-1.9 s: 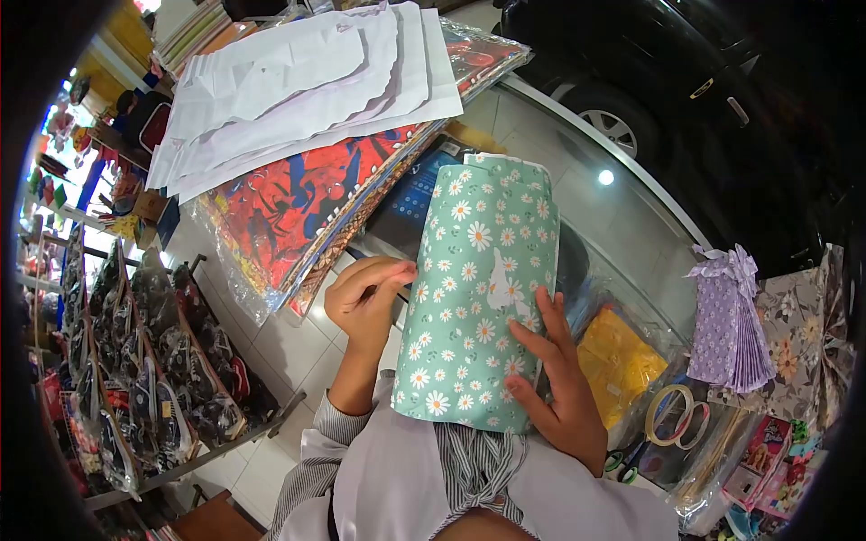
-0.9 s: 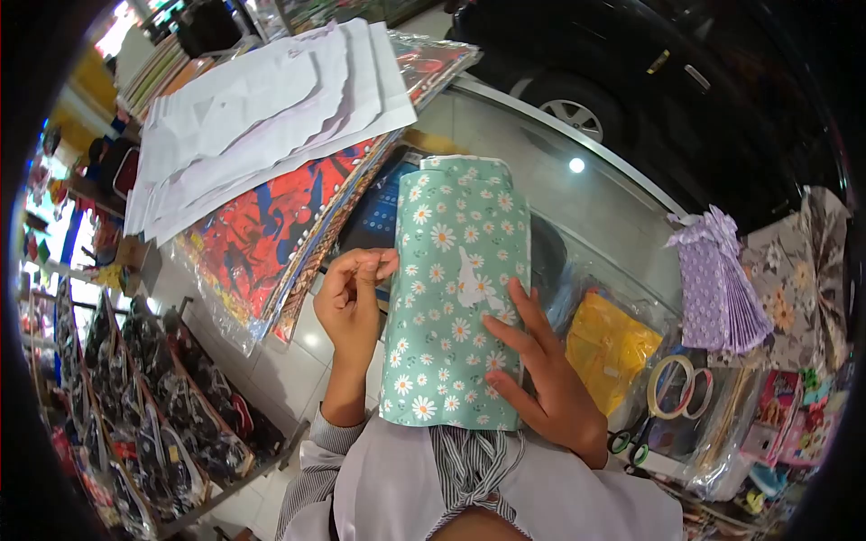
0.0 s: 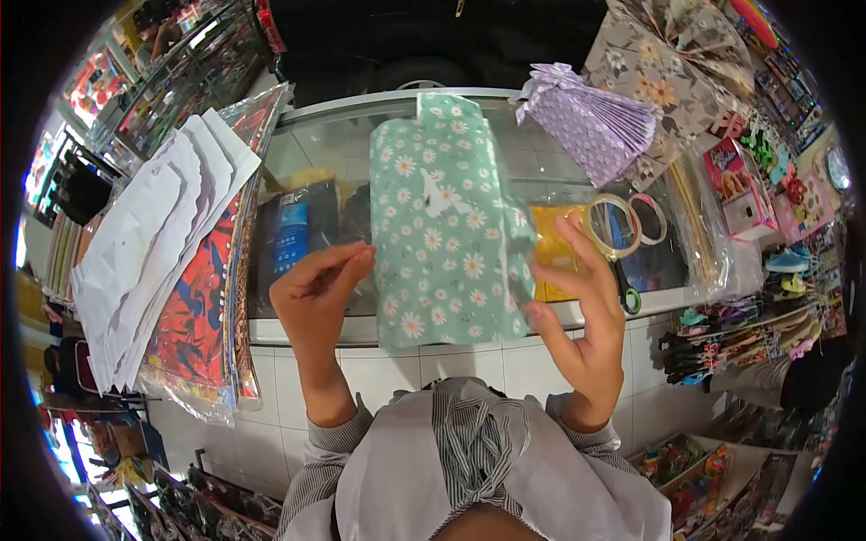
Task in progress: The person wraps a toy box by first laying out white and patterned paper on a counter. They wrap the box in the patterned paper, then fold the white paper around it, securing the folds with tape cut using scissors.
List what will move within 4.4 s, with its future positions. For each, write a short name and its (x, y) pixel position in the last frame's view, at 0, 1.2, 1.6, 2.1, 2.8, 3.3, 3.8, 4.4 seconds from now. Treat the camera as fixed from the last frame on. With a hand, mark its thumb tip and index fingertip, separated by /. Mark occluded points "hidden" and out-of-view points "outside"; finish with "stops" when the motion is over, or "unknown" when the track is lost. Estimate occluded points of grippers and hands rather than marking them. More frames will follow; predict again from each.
left hand: (361, 256)/(357, 244) (517, 474)/(507, 468) (364, 405)/(374, 404) (324, 306)/(332, 307) (322, 299)/(328, 304) (320, 334)/(351, 268) (272, 328)/(317, 293) (272, 329)/(317, 298)
right hand: (526, 308)/(535, 266) (666, 312)/(671, 302) (703, 218)/(705, 214) (695, 170)/(699, 156) (681, 123)/(679, 113) (625, 199)/(623, 195) (542, 167)/(541, 162) (709, 142)/(708, 145)

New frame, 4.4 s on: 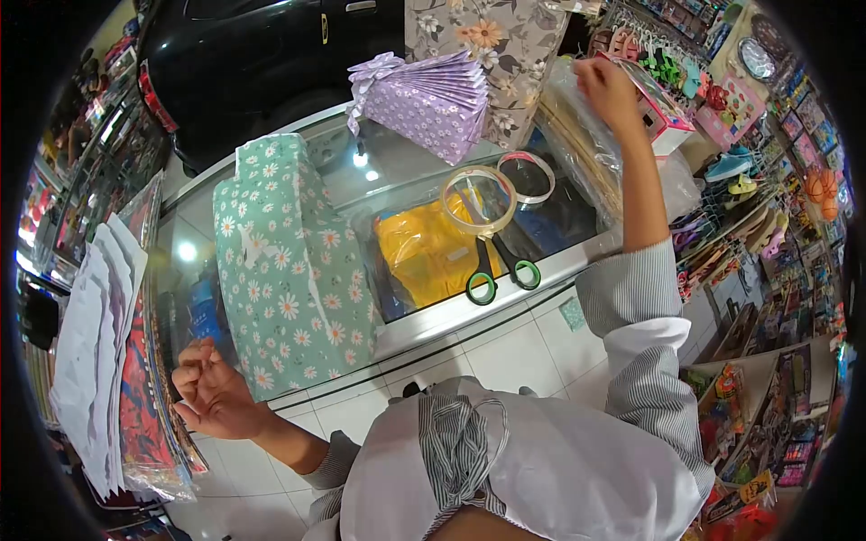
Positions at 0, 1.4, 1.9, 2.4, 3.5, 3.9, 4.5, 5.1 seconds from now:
left hand: (172, 406)/(192, 372) (179, 401)/(200, 384) (175, 404)/(204, 389) (174, 399)/(197, 379) (186, 381)/(203, 356) (189, 383)/(208, 361) (191, 394)/(212, 377) (222, 388)/(224, 353)
right hand: (573, 65)/(576, 70) (544, 147)/(547, 145) (551, 190)/(552, 186) (571, 177)/(574, 174) (571, 95)/(576, 95) (528, 45)/(519, 41) (509, 53)/(500, 44) outside

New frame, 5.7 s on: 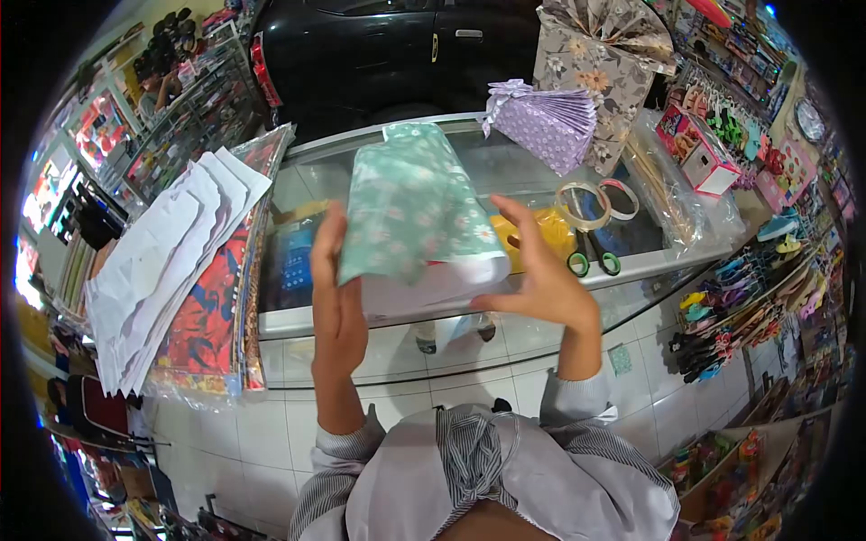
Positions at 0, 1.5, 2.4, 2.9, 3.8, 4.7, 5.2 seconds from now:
green daisy-print wrapping paper: (417, 214) (448, 227) (436, 227) (435, 224) (444, 215) (454, 227) (449, 229)
red and blue toy box: hidden (385, 220) (377, 221) (400, 213) (388, 213) (409, 246) (394, 216)
left hand: (356, 265)/(337, 209) (267, 287)/(247, 273) (267, 286)/(278, 254) (376, 277)/(366, 221) (358, 257)/(383, 230) (357, 220)/(339, 185) (355, 221)/(347, 187)
right hand: (480, 288)/(495, 201) (408, 265)/(404, 206) (396, 272)/(404, 214) (398, 271)/(400, 216) (412, 244)/(398, 214) (365, 195)/(367, 174) (482, 162)/(491, 128)

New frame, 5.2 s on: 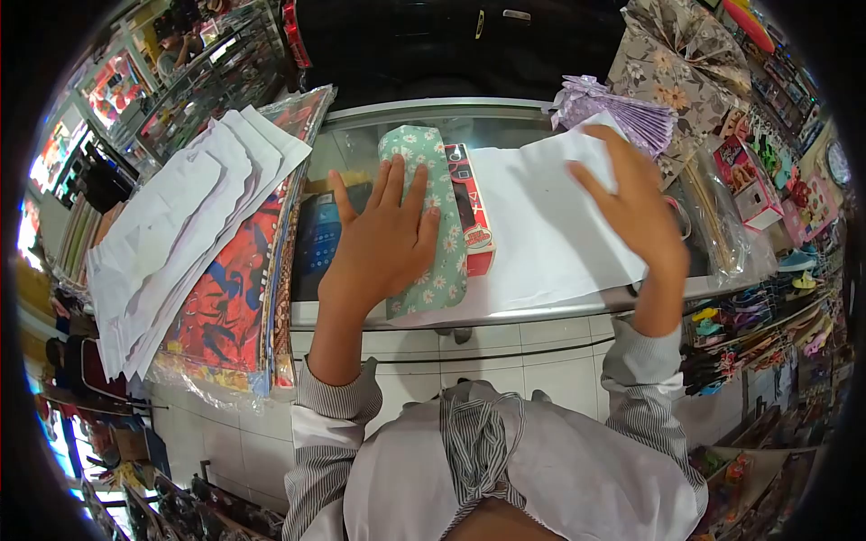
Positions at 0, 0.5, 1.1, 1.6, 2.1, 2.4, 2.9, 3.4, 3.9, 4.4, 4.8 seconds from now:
green daisy-print wrapping paper: (507, 223) (515, 226) (523, 218) (443, 222) (420, 217) (406, 226) (409, 223) (411, 221) (442, 216) (501, 198) (516, 204)
left hand: (426, 210)/(413, 168) (430, 211)/(415, 170) (431, 212)/(416, 170) (423, 229)/(415, 175) (365, 174)/(385, 173) (341, 134)/(364, 134) (386, 189)/(364, 155) (382, 199)/(373, 168) (408, 216)/(400, 168) (480, 177)/(444, 124) (485, 185)/(478, 154)
right hand: (577, 168)/(587, 132) (671, 221)/(681, 198) (647, 157)/(649, 90) (398, 145)/(388, 83) (393, 161)/(384, 149) (402, 137)/(366, 202) (440, 211)/(427, 183) (437, 240)/(430, 185) (486, 237)/(472, 175) (553, 186)/(530, 166) (541, 206)/(530, 147)

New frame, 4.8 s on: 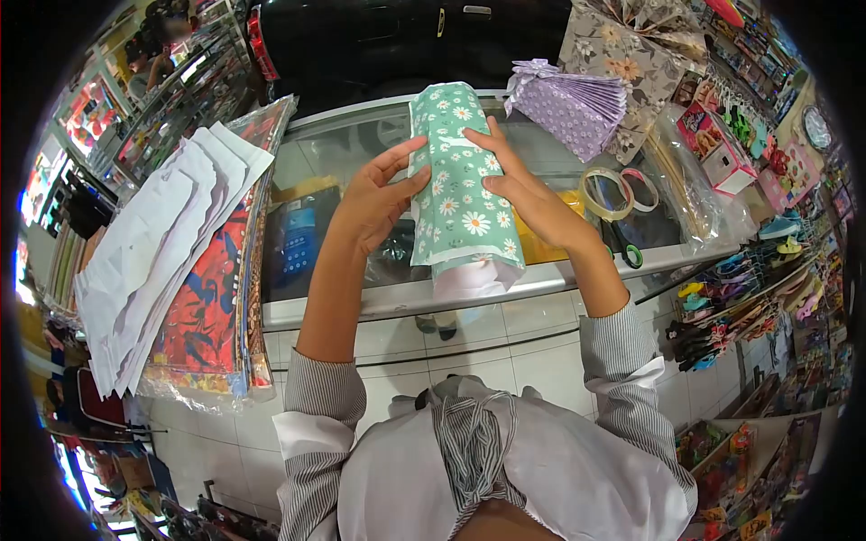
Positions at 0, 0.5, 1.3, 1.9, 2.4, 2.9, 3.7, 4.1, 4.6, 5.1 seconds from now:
green daisy-print wrapping paper: (463, 187) (487, 197) (467, 204) (452, 202) (441, 205) (444, 204) (473, 207) (476, 208) (472, 209) (466, 201)
left hand: (431, 172)/(425, 144) (489, 169)/(453, 111) (456, 237)/(437, 157) (368, 170)/(338, 153) (360, 177)/(332, 146) (357, 177)/(330, 141) (458, 251)/(459, 164) stops
right hand: (485, 184)/(472, 131) (526, 168)/(488, 142) (514, 262)/(502, 178) (489, 243)/(486, 179) (466, 257)/(456, 172) (462, 245)/(456, 176) (563, 238)/(579, 181) (536, 212)/(533, 186) (548, 206)/(539, 179) (480, 252)/(486, 186)

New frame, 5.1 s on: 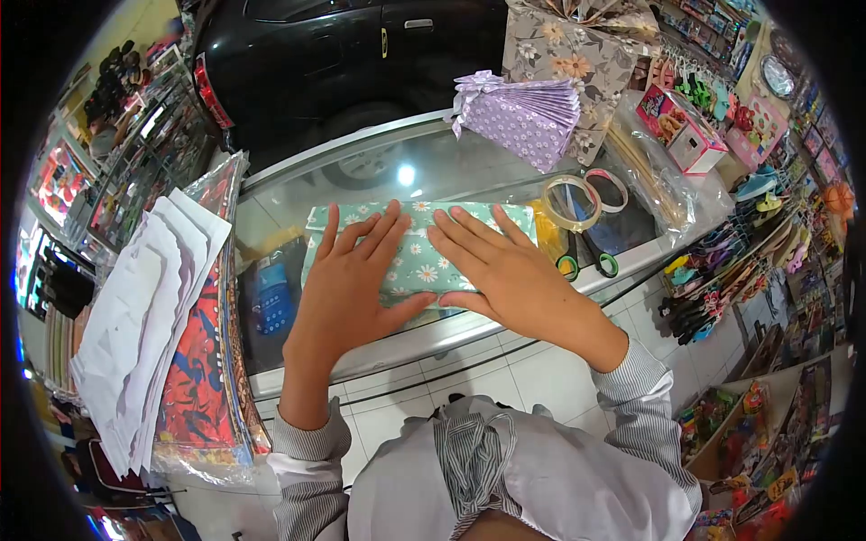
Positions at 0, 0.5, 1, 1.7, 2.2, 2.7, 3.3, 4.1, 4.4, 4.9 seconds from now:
green daisy-print wrapping paper: (421, 253) (418, 256) (409, 259) (415, 270) (389, 290) (389, 288) (383, 289) (378, 275) (372, 266) (384, 229)
left hand: (422, 297)/(406, 215) (311, 221)/(286, 204) (316, 231)/(281, 201) (406, 310)/(409, 240) (340, 324)/(380, 256) (365, 332)/(374, 255) (400, 338)/(375, 256) (352, 229)/(355, 189) (349, 246)/(363, 199) (363, 248)/(371, 171)
right hand: (444, 302)/(439, 233) (443, 303)/(435, 233) (447, 304)/(436, 239) (568, 234)/(547, 182) (479, 308)/(444, 271) (478, 352)/(471, 262) (416, 347)/(412, 259) (444, 321)/(405, 258) (451, 306)/(403, 255) (421, 258)/(402, 178)

